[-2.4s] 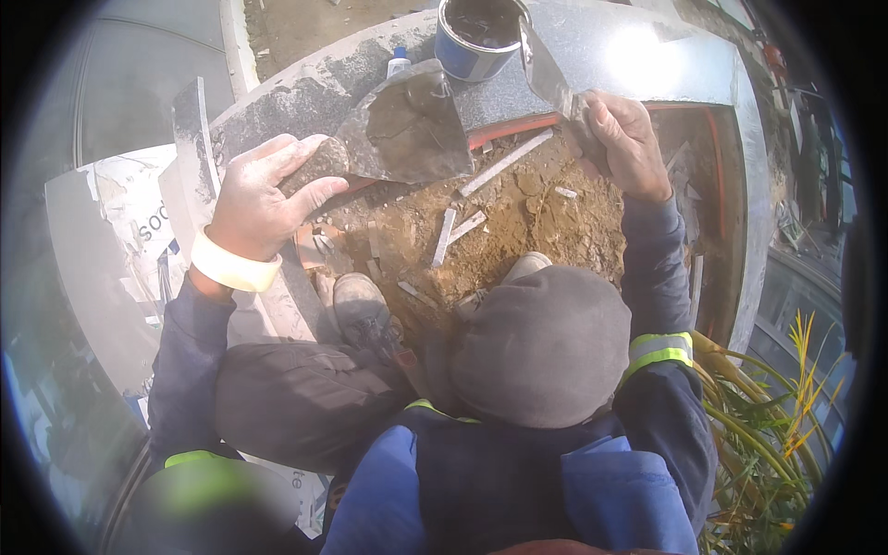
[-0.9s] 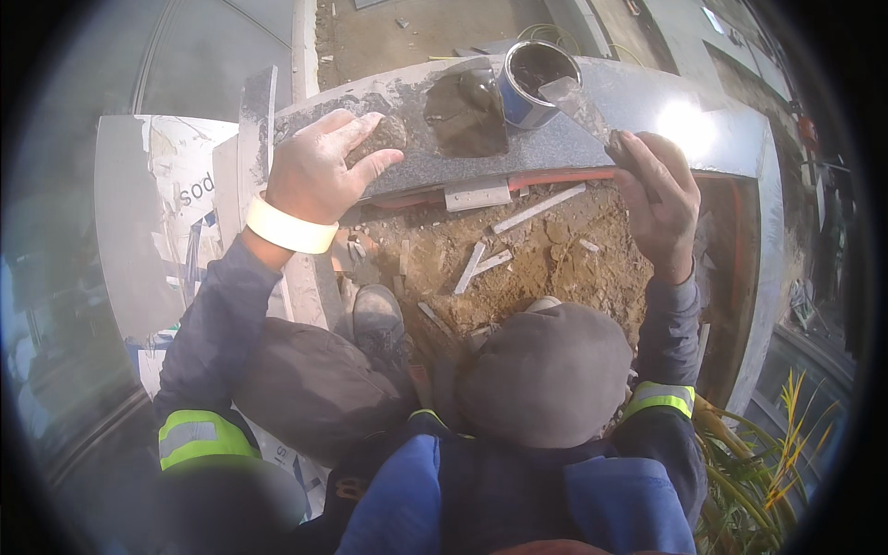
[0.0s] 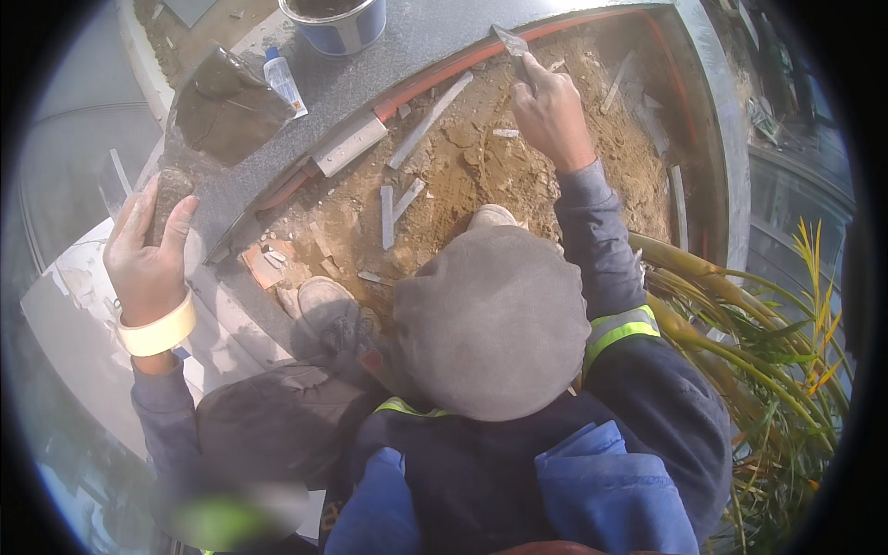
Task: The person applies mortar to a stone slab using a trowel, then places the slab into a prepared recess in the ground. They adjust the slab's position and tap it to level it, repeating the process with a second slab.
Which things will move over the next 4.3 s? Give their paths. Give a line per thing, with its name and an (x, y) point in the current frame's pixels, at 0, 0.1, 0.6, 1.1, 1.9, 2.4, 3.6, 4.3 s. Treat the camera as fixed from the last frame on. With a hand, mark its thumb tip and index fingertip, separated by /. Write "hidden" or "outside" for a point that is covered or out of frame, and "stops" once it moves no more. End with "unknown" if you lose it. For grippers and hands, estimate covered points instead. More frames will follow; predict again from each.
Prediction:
wide scraper loaded with dark mortar: (205, 136) (201, 134) (195, 136) (186, 141) (192, 146) (191, 147) (145, 210) (144, 198)
narrow putty knife: (518, 55) (503, 60) (395, 117) (475, 87) (430, 102) (469, 79) (318, 191) (428, 120)
left hand: (187, 201)/(162, 174) (181, 204)/(158, 177) (178, 207)/(154, 175) (173, 208)/(148, 178) (179, 203)/(158, 182) (180, 197)/(161, 175) (165, 214)/(150, 194) (166, 214)/(142, 193)
right hand: (523, 84)/(523, 57) (501, 93)/(503, 66) (405, 154)/(406, 125) (470, 124)/(463, 96) (434, 119)/(442, 105) (473, 96)/(482, 84) (335, 207)/(321, 178) (428, 144)/(428, 120)

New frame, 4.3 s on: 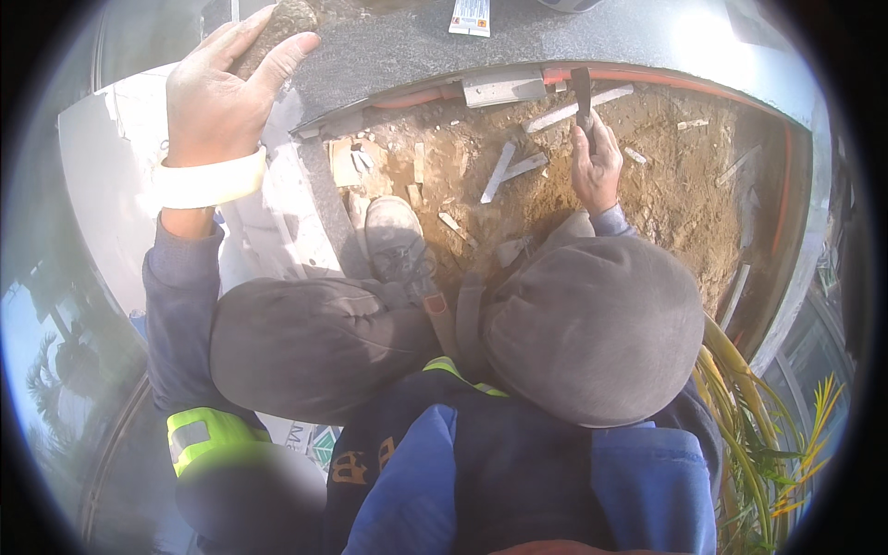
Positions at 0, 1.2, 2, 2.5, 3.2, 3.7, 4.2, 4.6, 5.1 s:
wide scraper loaded with dark mortar: (284, 22) hidden (249, 58) (250, 51) (299, 8) outside (261, 4) (270, 114) (288, 87)
narrow putty knife: (584, 108) (558, 100) (371, 137) (431, 143) (445, 123) (502, 102) (576, 117) (474, 73) (335, 44)
left hand: (305, 50)/(280, 18) (263, 30)/(241, 13) (293, 63)/(268, 17) (291, 47)/(271, 18) (298, 52)/(263, 26) (286, 52)/(258, 23) (272, 43)/(238, 23) (260, 171)/(238, 153) (268, 155)/(311, 135)
right hand: (574, 130)/(583, 108) (572, 107)/(553, 104) (357, 134)/(357, 152) (425, 164)/(442, 163) (438, 131)/(442, 128) (502, 120)/(497, 127) (566, 137)/(562, 131) (490, 83)/(495, 87) outside/(316, 69)

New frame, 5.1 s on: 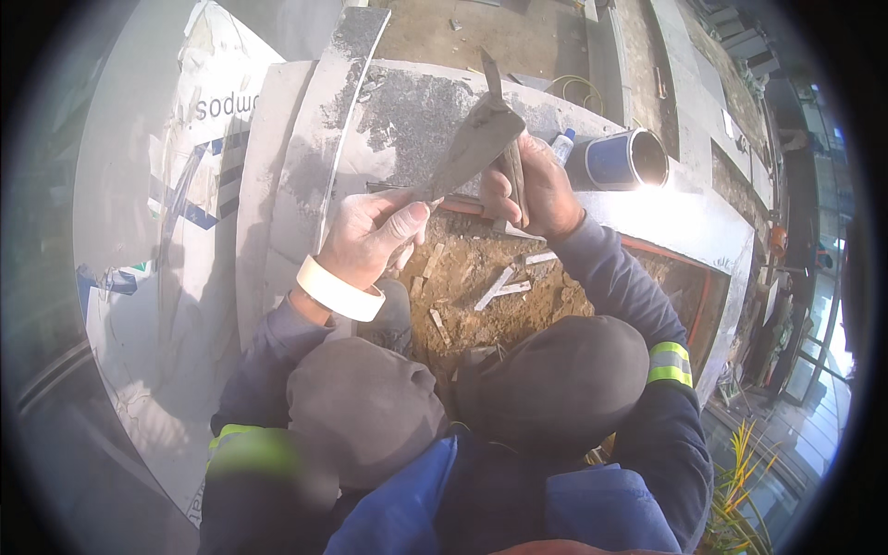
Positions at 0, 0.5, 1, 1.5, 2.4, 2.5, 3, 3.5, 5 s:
wide scraper loaded with dark mortar: (461, 160) (442, 127) (477, 151) (413, 123) (337, 111) (303, 119) (294, 184) (293, 187) (256, 206)
narrow putty knife: (511, 155) (564, 118) (524, 98) (568, 125) (506, 184) (470, 202) (407, 165) (399, 162) (401, 205)
left hand: (424, 204)/(434, 204) (413, 184)/(395, 172) (446, 194)/(426, 196) (376, 171)/(347, 138) (316, 168)/(282, 142) (302, 170)/(264, 151) (290, 225)/(260, 214) (290, 231)/(261, 220) (270, 242)/(250, 230)
right hand: (527, 121)/(482, 161) (576, 146)/(535, 137) (507, 184)/(521, 137) (562, 162)/(568, 119) (530, 207)/(520, 177) (501, 215)/(489, 188) (432, 158)/(409, 151) (425, 150)/(397, 143) (414, 220)/(416, 203)

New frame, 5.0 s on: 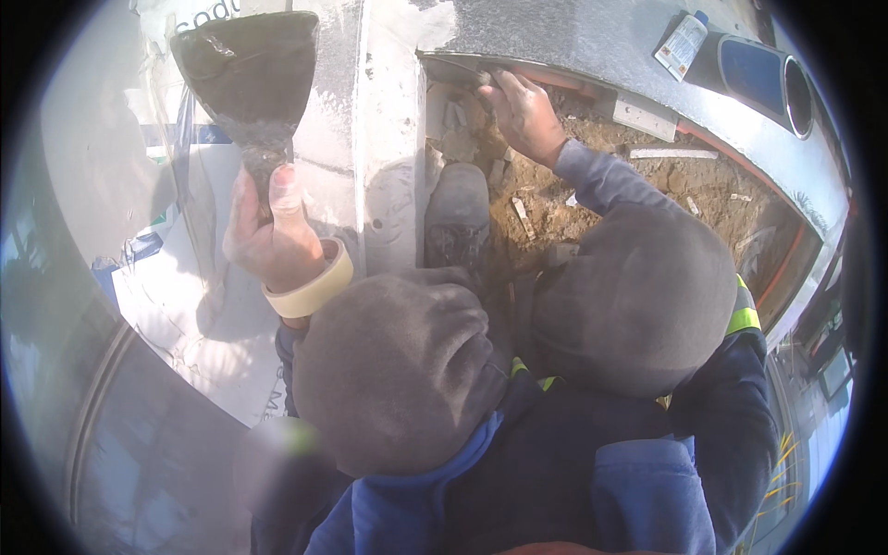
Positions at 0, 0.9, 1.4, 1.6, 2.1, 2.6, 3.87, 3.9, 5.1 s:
wide scraper loaded with dark mortar: (258, 118) (239, 121) (236, 126) (241, 115) (244, 121) (243, 116) (252, 118) (251, 120) (281, 94)
narrow putty knife: (472, 74) (463, 74) (464, 76) (465, 76) (466, 86) (472, 88) (464, 91) (463, 90) (508, 68)
left hand: (285, 161)/(261, 148) (270, 171)/(256, 161) (265, 173)/(247, 166) (271, 168)/(254, 157) (265, 171)/(267, 167) (276, 170)/(264, 159) (280, 170)/(261, 166) (279, 171)/(260, 167) (296, 158)/(269, 149)
right hand: (491, 93)/(492, 71) (474, 89)/(482, 76) (482, 96)/(484, 74) (479, 93)/(483, 76) (480, 107)/(483, 84) (483, 115)/(488, 89) (473, 110)/(474, 82) (473, 109)/(475, 82) (534, 91)/(534, 75)

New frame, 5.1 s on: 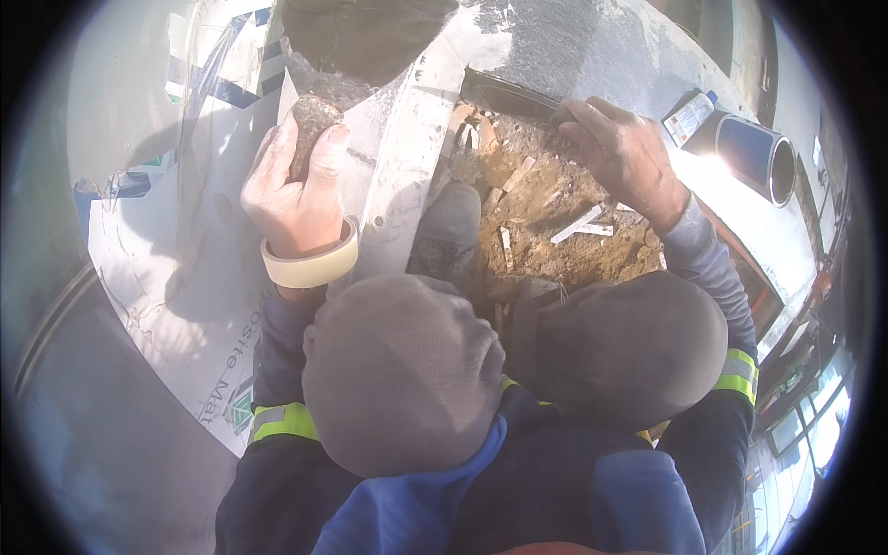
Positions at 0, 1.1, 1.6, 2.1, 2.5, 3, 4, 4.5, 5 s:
wide scraper loaded with dark mortar: (344, 62) (347, 63) (357, 61) (359, 51) (336, 68) (328, 68) (341, 61) (356, 56) (574, 56)
narrow putty knife: (544, 105) (530, 60) (533, 79) (534, 144) (494, 115) (509, 127) (513, 119) (560, 137) (697, 145)
left hand: (338, 128)/(310, 113) (350, 123)/(310, 109) (353, 123)/(317, 107) (357, 117)/(319, 101) (333, 129)/(311, 107) (339, 124)/(312, 109) (355, 118)/(323, 104) (362, 112)/(329, 93) (514, 91)/(511, 41)
right hand: (562, 130)/(564, 117) (559, 64)/(567, 67) (560, 74)/(567, 74) (543, 172)/(545, 147) (496, 147)/(504, 121) (510, 152)/(518, 129) (526, 141)/(532, 124) (563, 161)/(570, 143) (698, 186)/(729, 150)

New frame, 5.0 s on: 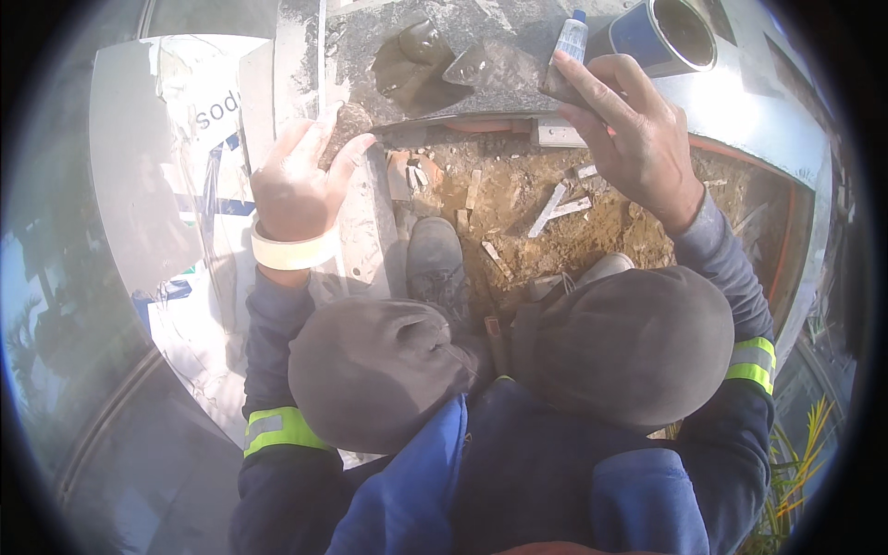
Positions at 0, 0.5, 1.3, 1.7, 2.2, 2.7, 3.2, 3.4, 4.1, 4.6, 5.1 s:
wide scraper loaded with dark mortar: (391, 86) (363, 92) (316, 122) (317, 122) (308, 127) (311, 120) (281, 145) (280, 155) (285, 139) stops
narrow putty knife: (527, 75) (509, 126) (477, 146) (478, 157) (466, 152) (474, 172) (394, 119) (451, 102) (536, 83) (490, 163) (448, 156)
left hand: (364, 140)/(338, 110) (339, 148)/(309, 129) (319, 173)/(304, 159) (326, 171)/(291, 160) (313, 168)/(283, 160) (312, 163)/(282, 155) (296, 164)/(267, 159) (293, 167)/(267, 162) (301, 176)/(271, 175) (301, 174)/(268, 172) (295, 181)/(261, 182)
right hand: (568, 108)/(552, 53) (538, 152)/(521, 114) (476, 161)/(487, 146) (474, 176)/(486, 163) (459, 166)/(470, 153) (483, 184)/(486, 168) (435, 116)/(430, 110) (467, 101)/(484, 90) (560, 96)/(568, 90) (493, 176)/(486, 170) (441, 169)/(446, 168)

